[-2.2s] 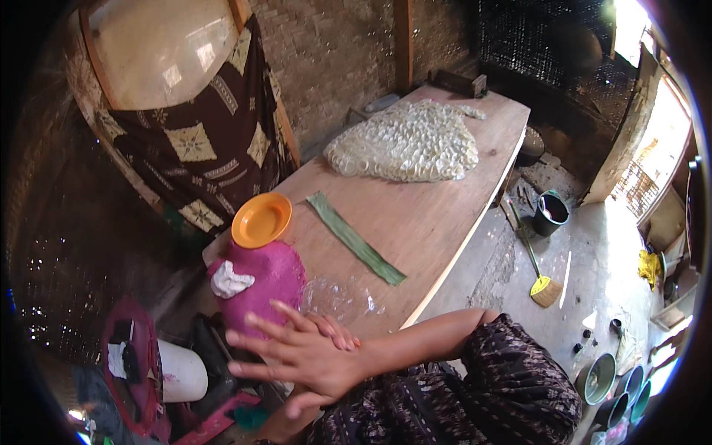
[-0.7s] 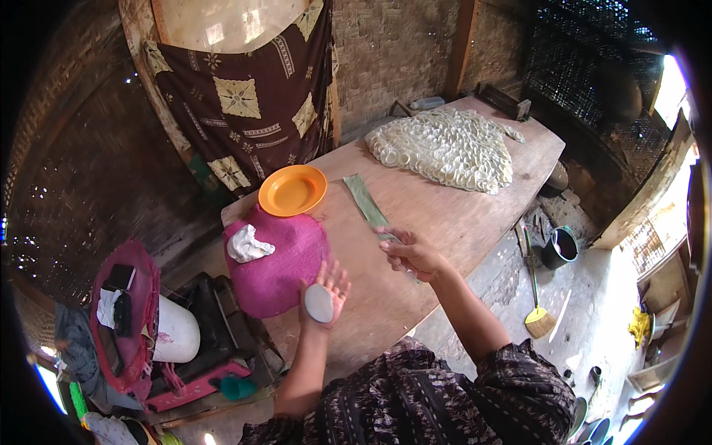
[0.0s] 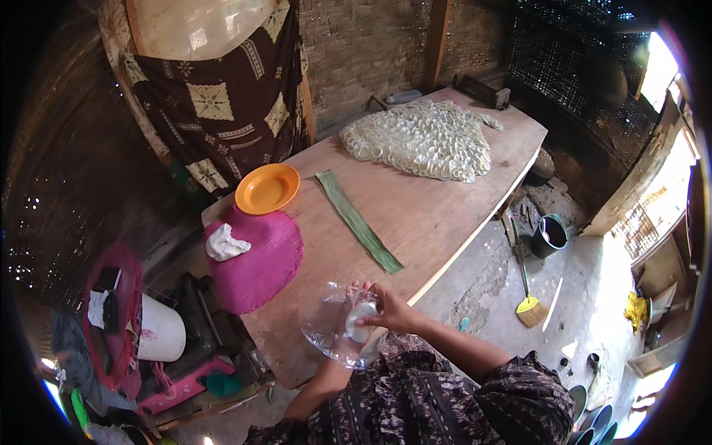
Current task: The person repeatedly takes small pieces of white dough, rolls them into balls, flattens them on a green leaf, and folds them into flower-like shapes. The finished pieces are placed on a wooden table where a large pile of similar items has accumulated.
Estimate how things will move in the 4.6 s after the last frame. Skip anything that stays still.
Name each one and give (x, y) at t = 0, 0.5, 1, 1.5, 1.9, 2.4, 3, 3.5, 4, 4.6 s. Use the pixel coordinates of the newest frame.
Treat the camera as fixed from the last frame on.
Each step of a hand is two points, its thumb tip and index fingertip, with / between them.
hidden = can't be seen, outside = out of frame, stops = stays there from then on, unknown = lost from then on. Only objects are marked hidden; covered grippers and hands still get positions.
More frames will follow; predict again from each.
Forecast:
small white dough lump: (359, 322) (401, 255) (387, 233) (378, 256) (367, 237) (342, 195) (358, 225) (335, 186) (384, 193) (390, 226)
clear plastic sheet: (339, 325) (388, 251) (378, 220) (368, 261) (361, 244) (337, 206) (352, 234) (347, 195) (340, 252) (331, 258)
left hand: (349, 289)/(370, 278) (376, 275)/(380, 279) (409, 288)/(395, 269) (415, 291)/(398, 272) (420, 292)/(402, 276) (417, 291)/(400, 275) (417, 291)/(402, 276) (410, 279)/(395, 269) (334, 240)/(325, 232) (373, 236)/(375, 236)
right hand: (357, 323)/(360, 292) (411, 241)/(401, 238) (390, 220)/(386, 221) (381, 265)/(373, 234) (367, 246)/(361, 215) (337, 204)/(338, 184) (353, 230)/(347, 209) (332, 193)/(329, 175) (376, 190)/(378, 187) (382, 217)/(379, 222)

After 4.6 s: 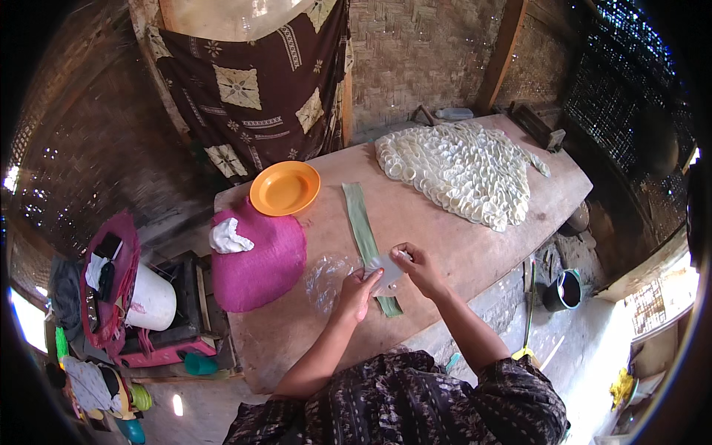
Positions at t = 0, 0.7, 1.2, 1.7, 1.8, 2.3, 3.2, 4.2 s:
white dough flower: (379, 271) (370, 278) (376, 281) (398, 310) (400, 314) (411, 294) (407, 267) (460, 249)
left hand: (379, 270)/(382, 269) (370, 273)/(371, 267) (352, 262)/(370, 274) (388, 294)/(400, 308) (397, 307)/(404, 307) (408, 296)/(409, 280) (397, 261)/(400, 260) (451, 256)/(450, 250)
right hand: (394, 252)/(390, 255) (405, 253)/(408, 253) (405, 275)/(398, 271) (411, 305)/(415, 286) (409, 311)/(413, 286) (420, 297)/(419, 282) (416, 256)/(412, 251) (476, 256)/(482, 231)

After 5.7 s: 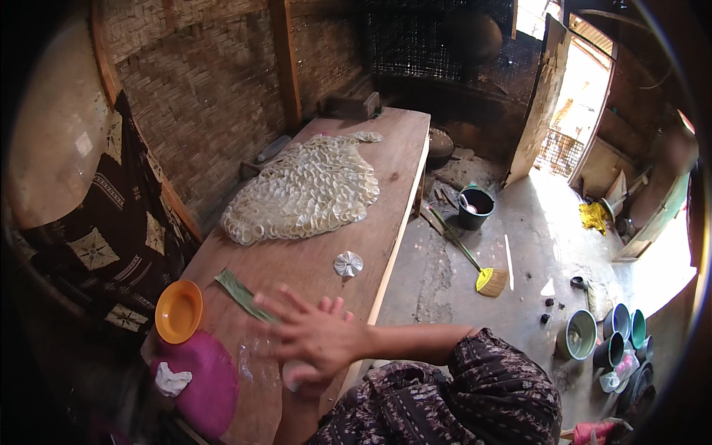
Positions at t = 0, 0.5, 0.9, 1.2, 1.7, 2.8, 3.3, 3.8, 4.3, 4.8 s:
small white dough lump: hidden hidden hidden (257, 392) (239, 385) (295, 335) (300, 336) (256, 296) (272, 305) (282, 307)
clear plastic sheet: (258, 362) (258, 362) (258, 362) (258, 362) (271, 369) (280, 346) (304, 349) (253, 318) (278, 335) (254, 360)
left hand: (297, 336)/(318, 311) (240, 372)/(272, 347) (264, 383)/(297, 385) (224, 379)/(230, 358) (207, 381)/(208, 358) (345, 361)/(323, 351) (350, 366)/(329, 357) (352, 365)/(332, 358) (258, 341)/(243, 335) (271, 330)/(272, 324)
right hand: (288, 369)/(255, 340) (285, 443)/(226, 402) outside/(254, 426) (251, 347)/(244, 331) (264, 350)/(257, 336) (284, 339)/(288, 326) (307, 352)/(287, 325) (257, 312)/(249, 287) (264, 313)/(269, 302) (269, 308)/(276, 311)

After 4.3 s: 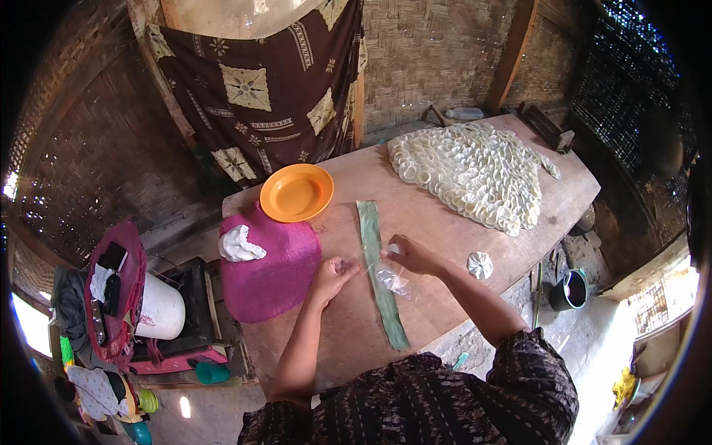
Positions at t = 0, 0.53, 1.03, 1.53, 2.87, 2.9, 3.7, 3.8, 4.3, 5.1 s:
small white dough lump: (393, 249) (406, 260) stops
clear plastic sheet: (380, 279) (340, 284) stops
white dough flower: (479, 265) (479, 265) (479, 265) (479, 265) (475, 268) (475, 267) (458, 287) (462, 291) (452, 305) (531, 236)
pleated white dough piece: hidden (384, 271) (376, 279) (412, 292) hidden hidden hidden hidden hidden hidden
left hand: (357, 270)/(345, 255) (385, 273)/(386, 268) (349, 273)/(363, 271) (417, 299)/(416, 288) (420, 330)/(423, 302) (419, 327)/(422, 299) (441, 267)/(443, 266) (442, 269)/(446, 269) (440, 285)/(435, 270) (413, 273)/(395, 252)
right hand: (384, 252)/(392, 244) (398, 253)/(398, 259) (402, 271)/(396, 267) (427, 303)/(419, 289) (485, 280)/(485, 270) (486, 278)/(485, 267) (487, 297)/(469, 280) (480, 306)/(463, 286) (466, 301)/(461, 276) (517, 242)/(535, 227)

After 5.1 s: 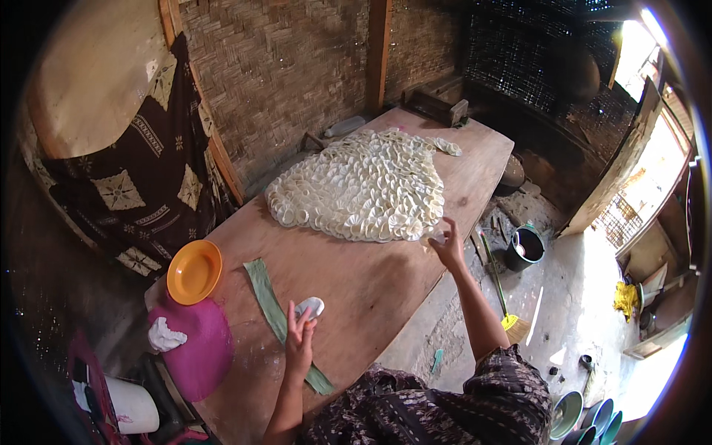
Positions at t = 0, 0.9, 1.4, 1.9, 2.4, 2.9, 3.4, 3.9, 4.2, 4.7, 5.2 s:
small white dough lump: (311, 307) (303, 311) (289, 347) hidden hidden hidden (231, 368) (268, 367) (313, 311) (320, 337) (310, 326)
clear plastic sheet: (254, 347) (254, 347) (254, 347) (254, 347) (254, 347) (254, 347) (234, 345) (268, 383) (312, 332) (304, 349) (291, 345)
left hand: (307, 322)/(290, 303) (255, 343)/(258, 338) (258, 338)/(277, 323) (217, 382)/(260, 325) (203, 415)/(227, 375) (237, 364)/(265, 348) (202, 349)/(217, 327) (262, 341)/(257, 323) (308, 336)/(299, 317) (348, 386)/(337, 365) (353, 391)/(339, 370)
right hand: (428, 241)/(443, 219) (304, 321)/(302, 299) (286, 345)/(290, 332) outside/(203, 432) outside/(192, 442) (212, 401)/(204, 358) (233, 341)/(235, 334) (264, 369)/(278, 356) (313, 314)/(311, 296) (316, 347)/(323, 327) (314, 346)/(311, 311)

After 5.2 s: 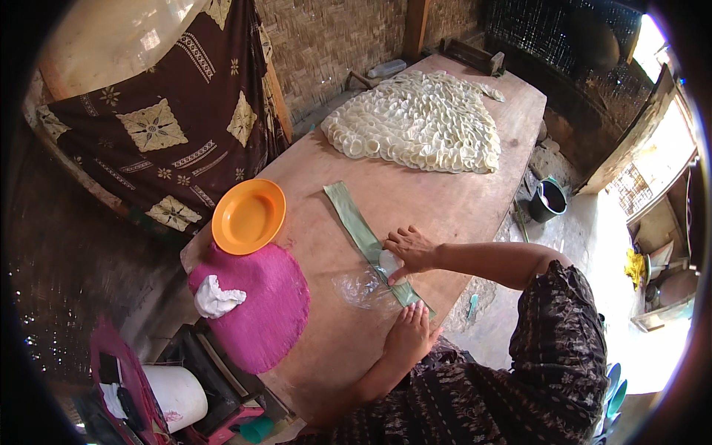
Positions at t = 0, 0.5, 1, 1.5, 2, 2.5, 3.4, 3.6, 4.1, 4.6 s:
small white dough lump: (390, 261) (357, 218) (332, 173) (399, 224) (390, 234) (376, 295) (398, 319) (397, 320) (400, 321) (396, 314)
clear plastic sheet: (366, 286) (354, 245) (338, 188) (398, 256) (428, 299) (427, 318) stops
left hand: (439, 328)/(422, 306) (441, 330)/(425, 310) (429, 324)/(418, 307) (365, 279)/(359, 274) (375, 298)/(351, 269) (330, 309)/(365, 304) (365, 327)/(378, 331) (372, 329)/(384, 335) (365, 327)/(364, 323) (368, 318)/(367, 313)
right hand: (392, 285)/(385, 246) (354, 231)/(351, 208) (326, 188)/(327, 168) (391, 229)/(398, 219) (386, 241)/(383, 233) (367, 306)/(369, 293) (395, 330)/(387, 317) (395, 331)/(387, 320) (398, 333)/(389, 320) (392, 325)/(385, 309)

